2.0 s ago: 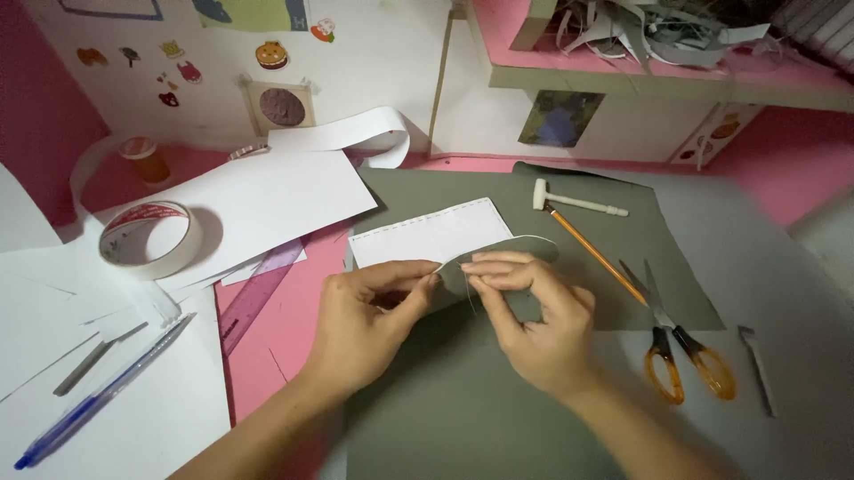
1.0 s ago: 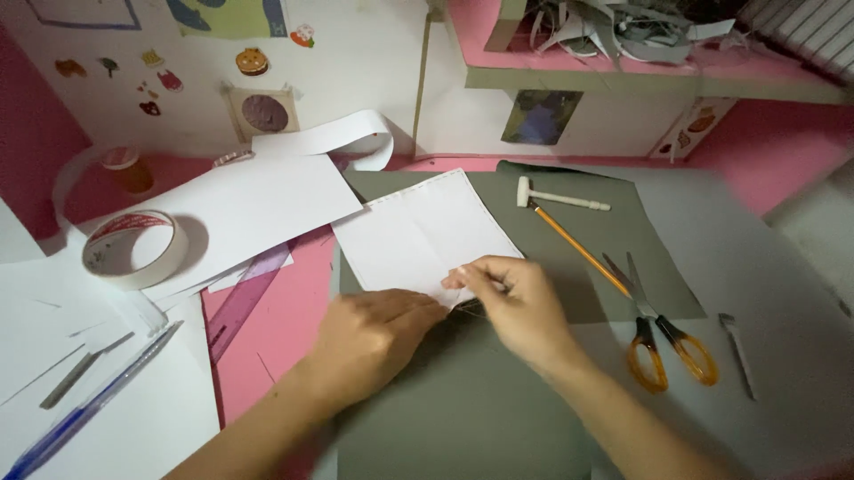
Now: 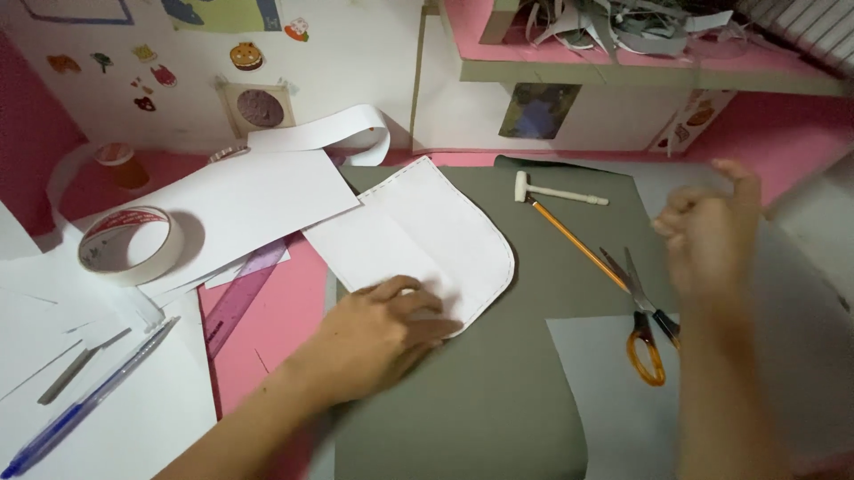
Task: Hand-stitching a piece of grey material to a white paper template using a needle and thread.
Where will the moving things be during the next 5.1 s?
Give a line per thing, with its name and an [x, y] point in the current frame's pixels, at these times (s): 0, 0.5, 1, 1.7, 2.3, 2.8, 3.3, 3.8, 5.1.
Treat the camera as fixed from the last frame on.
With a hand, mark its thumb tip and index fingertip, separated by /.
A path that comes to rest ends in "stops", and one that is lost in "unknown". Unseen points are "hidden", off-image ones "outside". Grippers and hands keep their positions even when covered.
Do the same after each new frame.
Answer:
sewing needle with thread: [569, 225] [464, 273] [469, 284] [448, 315] [451, 312] [452, 312] [451, 312] [452, 313] [449, 300]
left hand: [438, 334]/[456, 331] [432, 344]/[447, 332] [440, 345]/[447, 333] [435, 345]/[445, 333] [433, 345]/[442, 334] [432, 342]/[440, 334] [430, 336]/[437, 330] [430, 335]/[433, 334] [428, 324]/[438, 319]
right hand: [699, 235]/[715, 164] [481, 276]/[461, 282] [481, 276]/[471, 274] [452, 316]/[451, 312] [454, 312]/[452, 310] [453, 313]/[454, 310] [458, 312]/[456, 310] [459, 311]/[456, 312] [456, 295]/[445, 304]

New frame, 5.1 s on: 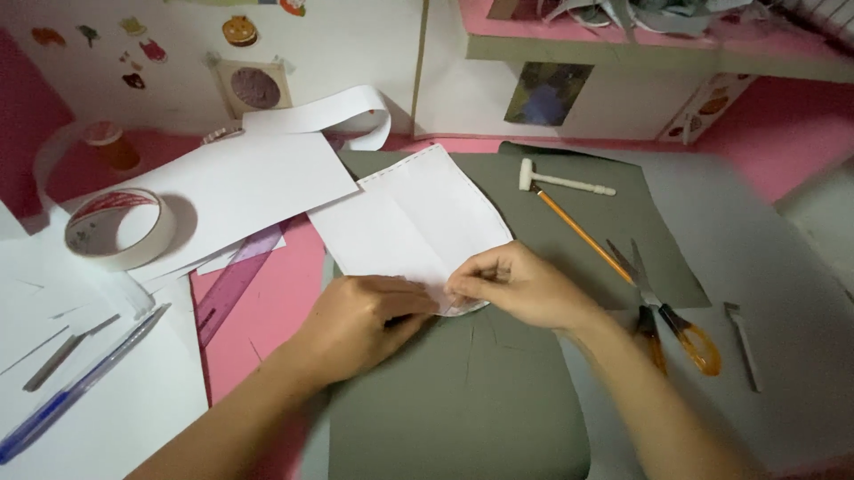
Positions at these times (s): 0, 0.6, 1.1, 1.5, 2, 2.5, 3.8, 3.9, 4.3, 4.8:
white paper template with grey fabric backing: [411, 229] [407, 222] [406, 222] [402, 221] [385, 235] [408, 265] [368, 246] stops
sewing needle with thread: [447, 291] [425, 282] [428, 284] [538, 223] [686, 139] hidden [453, 297] stops
left hand: [426, 316]/[436, 311] [421, 274]/[426, 273] [426, 284]/[426, 287] [398, 258]/[398, 270] [347, 217]/[347, 218] [441, 343]/[439, 344] [434, 337]/[437, 322] stops
right hand: [455, 286]/[443, 295] [454, 263]/[440, 242] [435, 282]/[438, 282] [437, 283]/[439, 295] [669, 152]/[660, 153] [662, 188]/[670, 152] [463, 289]/[454, 284] [463, 290]/[456, 287] stops

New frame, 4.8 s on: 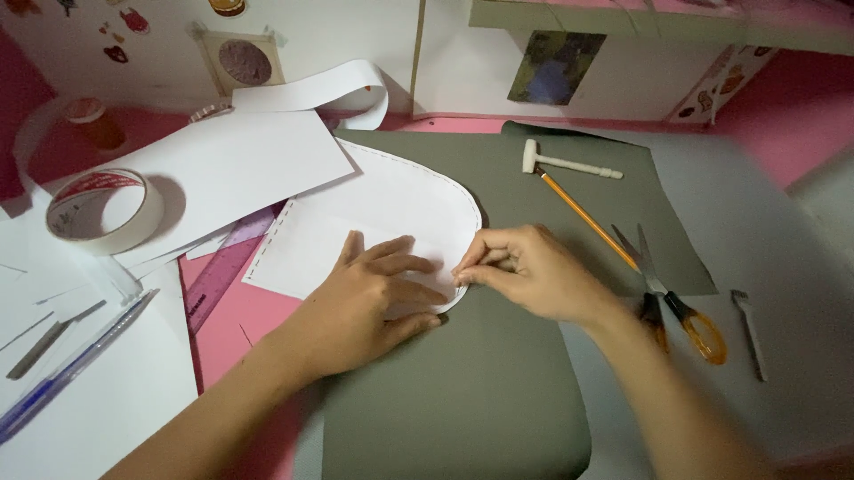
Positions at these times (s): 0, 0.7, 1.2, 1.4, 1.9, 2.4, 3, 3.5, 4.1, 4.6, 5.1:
white paper template with grey fabric backing: [367, 227] [367, 227] [369, 227] [369, 225] [372, 213] [374, 214] [375, 211] [374, 213] [377, 212] [372, 211] [370, 211]
sewing needle with thread: [455, 283] [454, 283] [454, 281] [459, 273] [454, 254] [448, 245] [443, 246] [436, 248] [430, 252] [437, 246] [435, 246]
left hand: [436, 321]/[439, 305] [433, 322]/[437, 310] [429, 306]/[432, 303] [427, 300]/[428, 297] [426, 265]/[426, 275] [413, 262]/[419, 271] [413, 264]/[420, 271] [413, 266]/[420, 271] [414, 266]/[417, 274] [408, 259]/[418, 252] [413, 256]/[420, 251]
right hand: [465, 274]/[455, 275] [468, 273]/[458, 276] [461, 278]/[456, 277] [460, 270]/[457, 271] [463, 242]/[460, 242] [463, 234]/[471, 236] [458, 243]/[455, 244] [452, 243]/[448, 253] [446, 249]/[438, 262] [453, 242]/[449, 251] [449, 242]/[445, 252]

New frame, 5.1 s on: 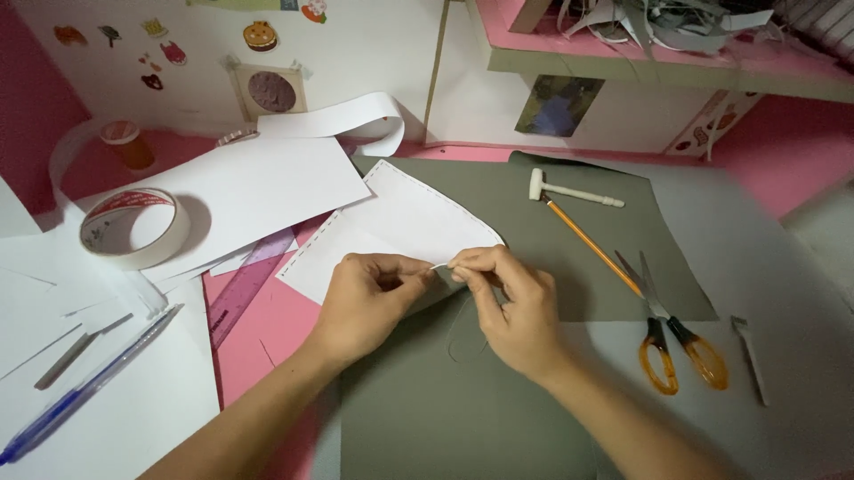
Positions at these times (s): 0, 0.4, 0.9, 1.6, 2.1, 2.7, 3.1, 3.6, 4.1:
sewing needle with thread: [451, 268] [446, 270] [450, 269] [450, 271] [442, 276] [463, 301] [473, 265] [449, 264] [702, 157]
left hand: [428, 277]/[434, 272] [428, 280]/[432, 273] [427, 277]/[426, 277] [424, 279]/[424, 277] [426, 282]/[431, 279] [435, 299]/[442, 296] [435, 308]/[442, 311] [428, 293]/[437, 286] [442, 343]/[445, 328]
right hand: [464, 264]/[460, 274] [464, 268]/[458, 277] [465, 265]/[459, 274] [463, 265]/[458, 276] [454, 277]/[448, 286] [488, 252]/[476, 257] [482, 252]/[467, 268] [447, 283]/[438, 274] [699, 188]/[689, 173]

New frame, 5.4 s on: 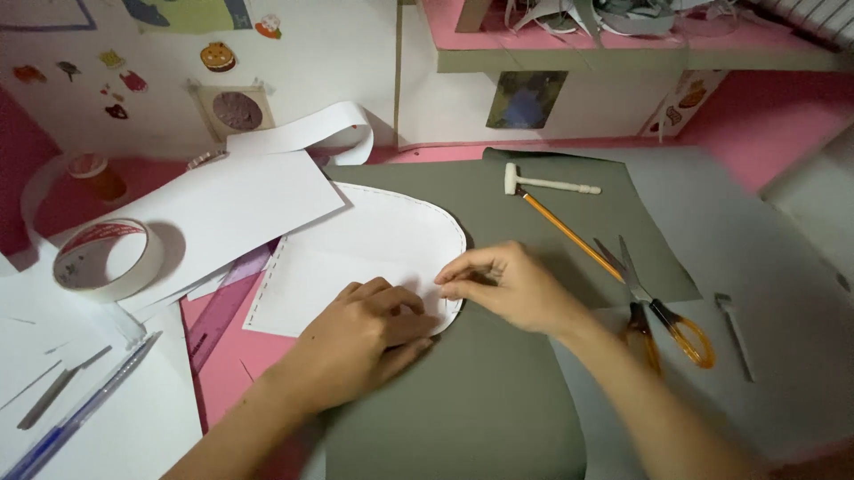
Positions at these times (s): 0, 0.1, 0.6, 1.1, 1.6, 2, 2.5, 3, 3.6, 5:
white paper template with grey fabric backing: [359, 260] [358, 258] [357, 256] [357, 254] [359, 249] [357, 246] [355, 243] [364, 251] [359, 250] [361, 262]
sewing needle with thread: [439, 292] [441, 298] [440, 303] [441, 304] [439, 297] [438, 297] [455, 266] [477, 225] hidden [429, 322]
left hand: [426, 342]/[438, 331] [422, 338]/[435, 331] [418, 334]/[421, 336] [422, 324]/[408, 337] [416, 314]/[417, 314] [424, 307]/[419, 307] [394, 278]/[399, 280] [383, 267]/[391, 278] [377, 260]/[378, 290] [424, 359]/[427, 326]
right hand: [441, 288]/[436, 289] [442, 296]/[440, 294] [441, 299]/[443, 301] [443, 299]/[449, 304] [447, 298]/[443, 296] [439, 286]/[435, 296] [441, 292]/[417, 266] [501, 216]/[500, 236] [657, 165]/[648, 159] [441, 311]/[424, 315]

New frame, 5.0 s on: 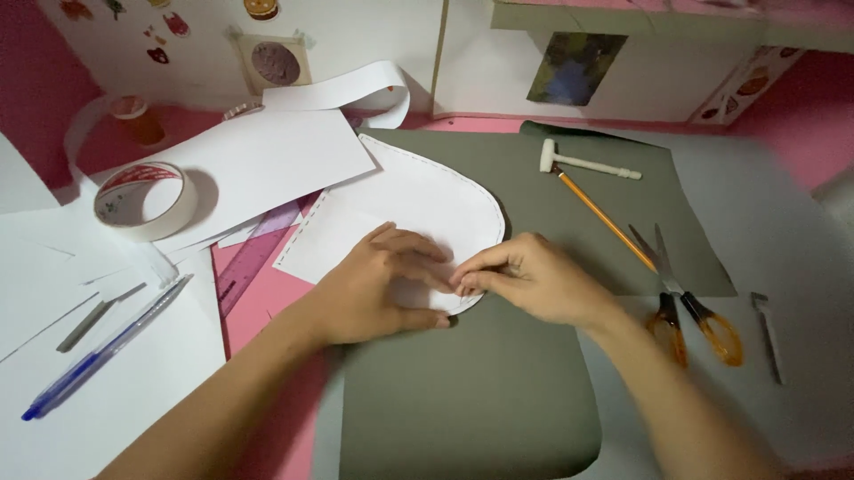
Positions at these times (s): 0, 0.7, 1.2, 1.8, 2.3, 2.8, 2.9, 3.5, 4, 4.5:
white paper template with grey fabric backing: [394, 223] [396, 220] [394, 220] [401, 209] [399, 205] stops
sewing needle with thread: [456, 289] [460, 291] [457, 287] [461, 256] [464, 242] [453, 247] stops
left hand: [450, 324]/[455, 293] [451, 321]/[455, 291] [446, 306]/[438, 308] [440, 267]/[438, 274] [422, 252]/[429, 257] [421, 252]/[430, 256] [420, 253]/[427, 258] [425, 253]/[432, 253] stops
right hand: [470, 279]/[453, 282] [473, 282]/[458, 285] [466, 286]/[452, 286] [469, 248]/[458, 246] [477, 236]/[465, 236] [470, 238]/[451, 238] [467, 237]/[451, 238] [475, 238]/[457, 235] [468, 246]/[451, 241] [472, 246]/[454, 236]

